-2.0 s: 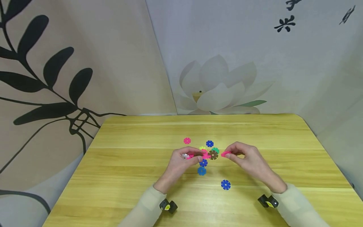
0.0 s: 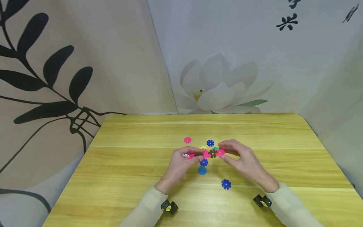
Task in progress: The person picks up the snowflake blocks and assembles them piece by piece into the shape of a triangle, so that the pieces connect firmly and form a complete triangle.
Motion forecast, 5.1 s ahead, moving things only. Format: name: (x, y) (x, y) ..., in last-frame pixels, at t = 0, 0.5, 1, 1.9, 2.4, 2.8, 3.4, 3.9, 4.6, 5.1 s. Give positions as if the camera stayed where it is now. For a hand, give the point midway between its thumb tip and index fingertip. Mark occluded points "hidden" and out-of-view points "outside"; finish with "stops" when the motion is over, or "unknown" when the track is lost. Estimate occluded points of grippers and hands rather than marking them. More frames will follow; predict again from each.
chain of white, pink and brown snowflake blocks: (201, 154) (204, 156) (208, 152) (196, 146) (191, 142) (192, 141) (194, 143) (194, 143) (196, 143) (198, 143)
pink snowflake block: (221, 153) (224, 153) (228, 142) (198, 125) (191, 122) (190, 121) (193, 123) (194, 123) (196, 124) (198, 124)
dark blue snowflake block: (226, 184) (226, 184) (226, 184) (226, 184) (226, 184) (226, 183) (218, 174) (211, 161) (208, 157) (206, 157)
left hand: (200, 155) (203, 155) (195, 153) (190, 158) (188, 155) (188, 154) (189, 156) (190, 156) stops
right hand: (215, 152) (212, 154) (213, 146) (217, 146) (219, 181) (220, 185) (214, 175) (208, 162) (204, 158) (202, 158)

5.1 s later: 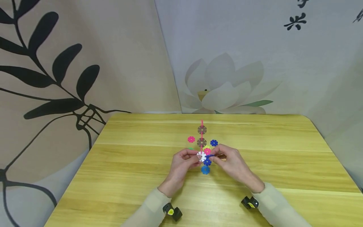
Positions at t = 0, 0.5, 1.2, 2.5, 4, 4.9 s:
chain of white, pink and brown snowflake blocks: (202, 143) (201, 143) (200, 141) (197, 143) (193, 145) (194, 145)
pink snowflake block: (202, 124) (200, 123) (199, 121) (196, 122) (190, 125) (191, 125)
dark blue snowflake block: (209, 156) (208, 157) (208, 155) (206, 157) (201, 156) (202, 157)
right hand: (206, 157) (206, 159) (208, 157) (207, 158) (214, 151) (217, 152)

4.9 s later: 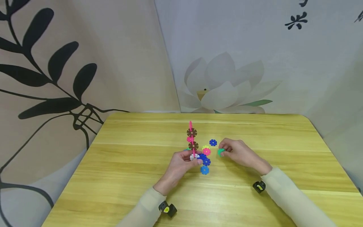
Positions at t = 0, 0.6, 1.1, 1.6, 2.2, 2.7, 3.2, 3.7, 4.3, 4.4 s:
chain of white, pink and brown snowflake blocks: (193, 146) (196, 146) (197, 147) (199, 148) (198, 147) (197, 144) (193, 144) (187, 143) stops
dark blue snowflake block: (201, 157) (204, 158) (205, 159) (208, 160) (208, 160) (204, 158) (200, 157) (194, 154) stops
green snowflake block: (221, 152) (222, 154) (219, 157) (216, 158) (214, 159) (211, 158) (207, 158) (201, 156) stops
right hand: (217, 152) (217, 153) (216, 156) (213, 158) (211, 159) (209, 158) (205, 157) (211, 145) (209, 142) (209, 142)

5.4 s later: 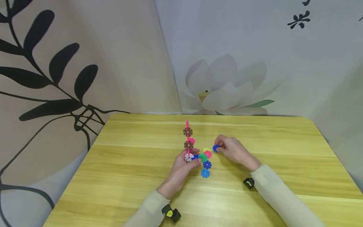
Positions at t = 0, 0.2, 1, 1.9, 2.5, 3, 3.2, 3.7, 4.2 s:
chain of white, pink and brown snowflake blocks: (188, 145) (188, 145) (187, 147) (189, 149) (189, 150) (190, 151) (189, 150) (184, 148) (180, 147)
pink snowflake block: (187, 125) (186, 124) (185, 126) (188, 129) (189, 132) (189, 135) (189, 131) (183, 128) (178, 127)
dark blue snowflake block: (196, 157) (195, 157) (194, 157) (196, 158) hidden hidden hidden hidden (188, 157)
green snowflake block: (203, 158) (203, 157) (202, 157) (204, 159) (204, 159) (204, 160) (204, 159) (199, 157) (195, 157)
dark blue snowflake block: (216, 148) (216, 150) (215, 154) (213, 158) (211, 160) (210, 161) (210, 161) (205, 158) (201, 157)
left hand: (197, 156) (197, 156) (196, 158) (198, 158) (198, 159) (199, 159) (198, 159) (193, 158) (189, 157)
right hand: (213, 147) (213, 149) (212, 154) (209, 156) (207, 156) (206, 157) (206, 157) (210, 151) (204, 153)

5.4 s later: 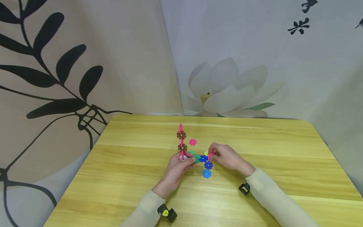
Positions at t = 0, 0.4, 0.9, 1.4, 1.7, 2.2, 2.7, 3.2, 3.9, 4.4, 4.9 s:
pink snowflake block: (210, 156) (214, 158) (216, 161) stops
right hand: (207, 156) (210, 156) (213, 159) (214, 160) (214, 159) (212, 160) stops

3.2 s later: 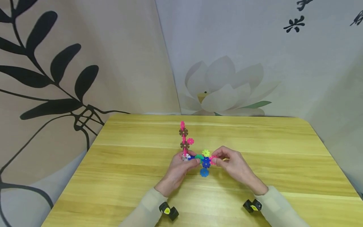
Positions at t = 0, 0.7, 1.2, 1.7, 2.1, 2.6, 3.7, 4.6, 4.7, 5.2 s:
chain of white, pink and brown snowflake blocks: (184, 145) (185, 146) (184, 145) (184, 146) (184, 144) (184, 143) (196, 134) (190, 129) stops
pink snowflake block: (183, 125) (184, 126) (182, 125) (184, 125) (184, 124) (184, 123) (210, 122) (208, 122) (205, 121) (204, 125)
dark blue snowflake block: (192, 158) (191, 159) (190, 158) (191, 158) (190, 157) (189, 156) (191, 148) (181, 140) stops
green snowflake block: (199, 157) (199, 158) (198, 157) (198, 157) (198, 156) (197, 156) (196, 153) (184, 146) (183, 146) (181, 145)
dark blue snowflake block: (206, 160) (205, 160) (205, 160) (205, 160) (204, 160) (203, 161) (201, 158) (188, 152) (186, 152) (184, 150)
pink snowflake block: (213, 160) (212, 161) (213, 160) (212, 161) (210, 161) (210, 163) (205, 162) (192, 158) (190, 158) (188, 157)
left hand: (195, 159) (195, 159) (194, 159) (194, 159) (193, 158) (193, 158) (193, 155) (187, 158) (185, 158) (183, 157)
right hand: (210, 159) (208, 159) (209, 158) (208, 158) (206, 160) (205, 160) (203, 161) (203, 157) (203, 158) (202, 166)

